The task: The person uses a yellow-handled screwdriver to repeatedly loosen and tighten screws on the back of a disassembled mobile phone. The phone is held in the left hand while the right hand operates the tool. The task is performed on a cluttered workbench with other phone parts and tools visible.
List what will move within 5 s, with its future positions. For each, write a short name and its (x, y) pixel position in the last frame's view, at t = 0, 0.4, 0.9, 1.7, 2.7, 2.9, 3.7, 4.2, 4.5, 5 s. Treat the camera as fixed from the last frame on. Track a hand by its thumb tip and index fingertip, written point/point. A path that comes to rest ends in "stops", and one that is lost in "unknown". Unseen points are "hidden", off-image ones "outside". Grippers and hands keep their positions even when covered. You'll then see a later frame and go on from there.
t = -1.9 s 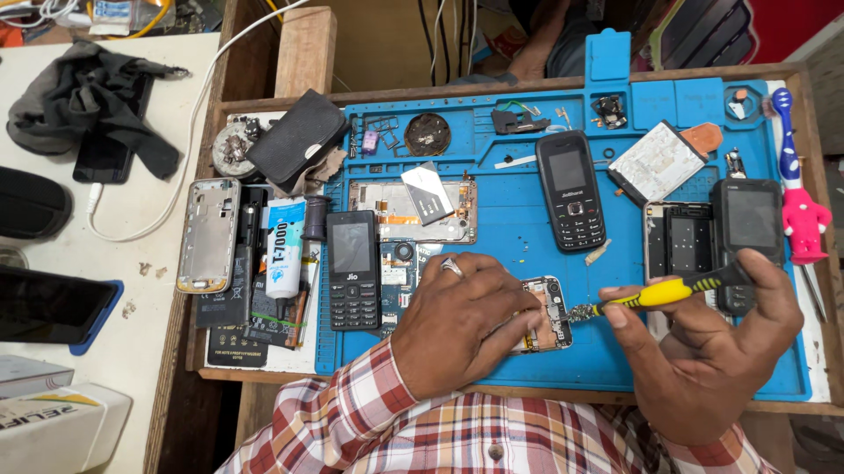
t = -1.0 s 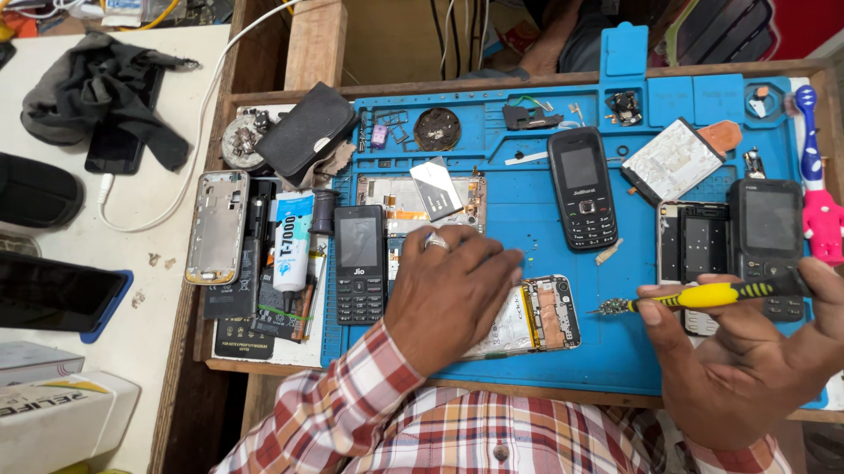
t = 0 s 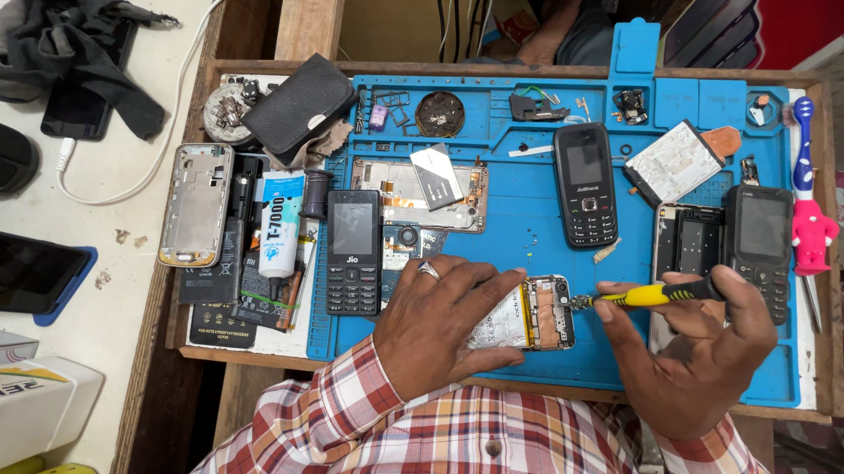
yellow and black screwdriver: (646, 295) (641, 296) (620, 301) (614, 298) (616, 294) (623, 289) (623, 295) (623, 298) (630, 289) (623, 294)
left hand: (517, 364)/(516, 274) (518, 365)/(516, 277) (517, 368)/(515, 276) (516, 363)/(503, 288) stops
right hand: (603, 304)/(643, 281) (602, 306)/(664, 270) (594, 308)/(672, 271) (583, 301)/(662, 267) (588, 304)/(674, 263) (587, 299)/(677, 261) (585, 301)/(667, 266) (587, 302)/(674, 266) (594, 304)/(680, 253) (589, 304)/(677, 262)

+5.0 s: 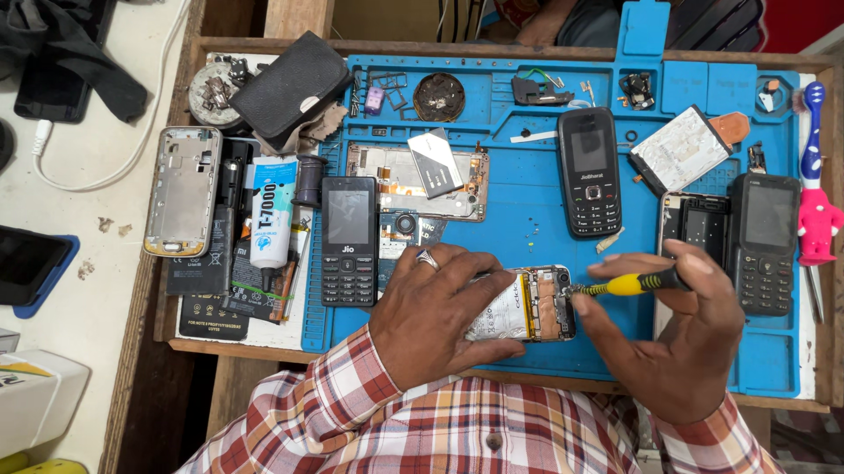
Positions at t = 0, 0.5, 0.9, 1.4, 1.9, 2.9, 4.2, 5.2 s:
yellow and black screwdriver: (625, 284) (633, 282) (632, 280) (652, 276) (648, 275) (639, 286) stops
right hand: (590, 294)/(683, 252) (592, 291)/(689, 249) (598, 297)/(691, 243) (605, 293)/(643, 260) (602, 291)/(627, 267) (599, 303)/(701, 257) (602, 300)/(699, 252) (605, 304)/(705, 261)

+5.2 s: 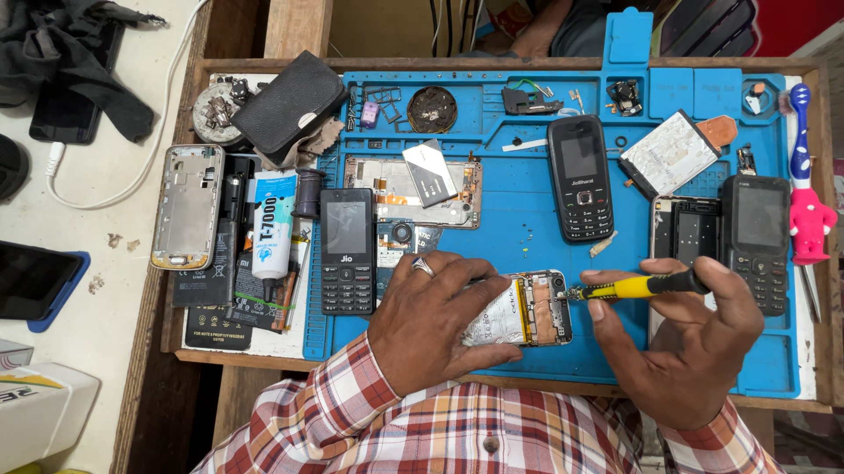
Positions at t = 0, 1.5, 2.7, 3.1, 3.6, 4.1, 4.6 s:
yellow and black screwdriver: (633, 287) (649, 303) (696, 287) (702, 286) (818, 281) (684, 295) (619, 300)
opened smartphone with exposed silver battery and copper shield: (497, 312) (501, 312) (515, 310) (515, 310) (515, 310) (501, 314) (493, 312)
left hand: (515, 360)/(500, 285) (537, 359)/(529, 294) (529, 252)/(530, 250) (532, 241)/(524, 232) (627, 451)/(643, 443) (520, 363)/(519, 300) (512, 366)/(511, 284)
right hand: (599, 306)/(692, 261) (596, 315)/(623, 293) (642, 296)/(678, 296) (651, 297)/(676, 289) (774, 291)/(775, 279) (636, 303)/(681, 278) (587, 309)/(676, 271)

